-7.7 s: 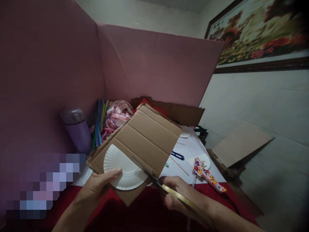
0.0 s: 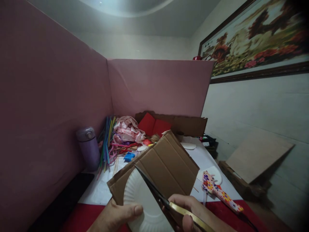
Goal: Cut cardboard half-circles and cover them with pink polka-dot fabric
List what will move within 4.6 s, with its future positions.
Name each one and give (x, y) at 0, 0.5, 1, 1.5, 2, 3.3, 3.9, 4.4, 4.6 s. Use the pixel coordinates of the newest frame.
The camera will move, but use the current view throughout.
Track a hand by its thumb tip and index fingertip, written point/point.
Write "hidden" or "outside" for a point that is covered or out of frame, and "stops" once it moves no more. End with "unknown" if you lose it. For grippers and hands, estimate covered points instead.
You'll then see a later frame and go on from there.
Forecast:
gold-handled scissors: (172, 206) (173, 206) (174, 208) (173, 206) (172, 205) (164, 172) (172, 166) (173, 169) (176, 171)
white half paper plate: (143, 205) (145, 205) (147, 206) (145, 205) (144, 205) (155, 215) (146, 170) (143, 175) (139, 176)
large brown cardboard sheet: (167, 168) (165, 166) (167, 168) (168, 175) (160, 177) (160, 199) stops
cardboard half-circle piece: hidden hidden hidden hidden hidden (152, 204) (145, 168) (143, 173) (141, 174)
left hand: (143, 207)/(147, 179) (147, 209)/(156, 186) (148, 210)/(155, 185) (147, 214)/(156, 184) (147, 220)/(156, 184) (155, 212)/(162, 193) (153, 176)/(160, 175) (151, 171)/(154, 177) (149, 173)/(149, 178)
right hand: (186, 215)/(167, 220) (183, 229)/(171, 223) (186, 223)/(176, 226) unknown

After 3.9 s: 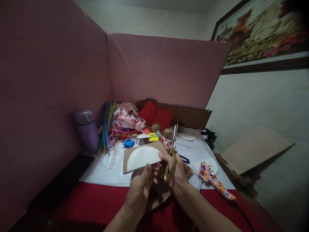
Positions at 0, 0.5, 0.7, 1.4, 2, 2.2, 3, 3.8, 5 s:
gold-handled scissors: (171, 155) (172, 158) (175, 160) (174, 166) (171, 166) (173, 181) (160, 182) (159, 183) (162, 186)
white half paper plate: (144, 157) (141, 162) (137, 162) (137, 172) (133, 166) (119, 159) (119, 161) (119, 162) (121, 164)
cardboard half-circle piece: (144, 155) (141, 160) (139, 160) (138, 169) (134, 164) (120, 156) (120, 159) (120, 160) (122, 161)
left hand: (152, 163)/(159, 162) (150, 158)/(152, 164) (147, 160)/(147, 164) (148, 169)/(151, 179) (142, 162)/(143, 168) (131, 154)/(129, 159) (131, 153)/(129, 159) (130, 155)/(128, 161) (132, 159)/(130, 167)
right hand: (160, 151)/(165, 150) (162, 154)/(164, 152) (168, 153)/(164, 155) (160, 169)/(165, 158) (161, 168)/(163, 160) (178, 188)/(162, 182) (160, 192)/(153, 187) (158, 192)/(153, 190) (159, 199)/(157, 194)

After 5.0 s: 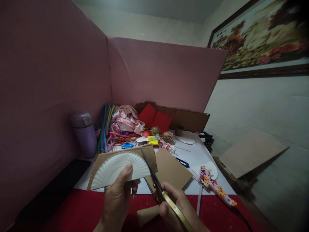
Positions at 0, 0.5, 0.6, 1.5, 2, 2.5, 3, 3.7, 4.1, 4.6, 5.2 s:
gold-handled scissors: (164, 194) (165, 192) (165, 192) (168, 192) (168, 190) (168, 194) (166, 186) (169, 192) (169, 193) (170, 193) (169, 191)
white half paper plate: (121, 169) (122, 169) (122, 169) (126, 170) (127, 171) (127, 172) (130, 174) (132, 177) (133, 180) (137, 185) (139, 190)
cardboard half-circle piece: (122, 167) (123, 167) (123, 167) (127, 167) (128, 168) (128, 170) (130, 172) (132, 174) (133, 177) (137, 182) (139, 187)
left hand: (133, 164)/(131, 174) (136, 167)/(132, 175) (136, 167)/(132, 175) (138, 168)/(136, 180) (139, 169)/(137, 183) (138, 171)/(137, 183) (140, 172)/(140, 178) (141, 176)/(140, 178) (141, 181)/(141, 176) (145, 186)/(149, 181) (143, 197)/(152, 185)
right hand: (162, 208)/(158, 202) (169, 205)/(156, 198) (168, 205)/(157, 200) (172, 212)/(160, 198) (175, 209)/(160, 197) (163, 216)/(161, 201) (174, 197)/(157, 202) (172, 214)/(160, 204) (177, 212)/(161, 206) (173, 212)/(165, 207) (175, 207)/(159, 200)

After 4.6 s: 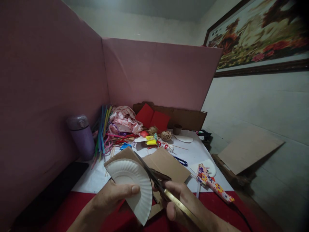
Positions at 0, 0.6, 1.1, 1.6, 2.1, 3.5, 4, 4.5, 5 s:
gold-handled scissors: (166, 192) (165, 190) (168, 197) (167, 195) (170, 198) (171, 206) (168, 202) (173, 184) (170, 160)
white half paper plate: (133, 186) (135, 191) (136, 196) (138, 199) (137, 202) (141, 212) (142, 214) (143, 215) (151, 157)
cardboard half-circle piece: (133, 182) (135, 187) (136, 193) (138, 197) (137, 200) (141, 211) (142, 213) (144, 214) (151, 156)
thin curved cardboard strip: hidden hidden hidden hidden hidden (151, 184) (152, 185) (138, 176) (119, 175)
left hand: (140, 186)/(145, 181) (139, 197)/(149, 185) (138, 206)/(147, 198) (138, 213)/(147, 206) (137, 223)/(145, 216) outside outside outside (157, 159)/(158, 165)
right hand: (168, 211)/(161, 206) (169, 206)/(155, 199) (164, 219)/(160, 211) (167, 216)/(160, 207) (166, 224)/(162, 213) outside/(164, 218) outside/(161, 214) (170, 203)/(167, 194) (160, 167)/(161, 153)

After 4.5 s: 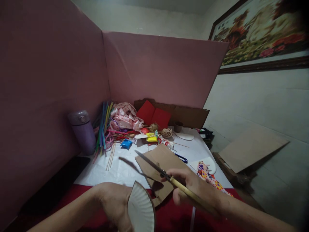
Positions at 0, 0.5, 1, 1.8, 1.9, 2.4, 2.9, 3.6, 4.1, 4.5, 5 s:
gold-handled scissors: (172, 180) (170, 157) (174, 159) (170, 169) (171, 173) (171, 176) (171, 176) (169, 176) (174, 159) (168, 158) (168, 158)
white half paper plate: (141, 208) (151, 153) (157, 158) (144, 186) (144, 188) (144, 190) (144, 190) (143, 192) (148, 164) (148, 159) (151, 158)
cardboard half-circle piece: (142, 208) (151, 152) (158, 156) (145, 186) (144, 188) (145, 190) (144, 190) (144, 193) (147, 166) (147, 161) (150, 159)
thin curved cardboard strip: (138, 171) (119, 170) stops
left hand: outside (157, 155)/(157, 161) (154, 149)/(158, 151) (154, 178)/(157, 177) (153, 182)/(156, 181) (153, 185)/(156, 184) (152, 185)/(156, 184) (151, 187)/(158, 185) (148, 152)/(149, 155) (146, 149)/(148, 151) (149, 149)/(151, 150)
right hand: (169, 198)/(166, 189) (159, 163)/(161, 149) (165, 166)/(167, 155) (166, 187)/(163, 173) (167, 187)/(164, 176) (165, 190)/(166, 183) (165, 190)/(166, 182) (168, 195)/(165, 184) (166, 159)/(165, 158) (158, 159)/(157, 156) (159, 165)/(162, 157)

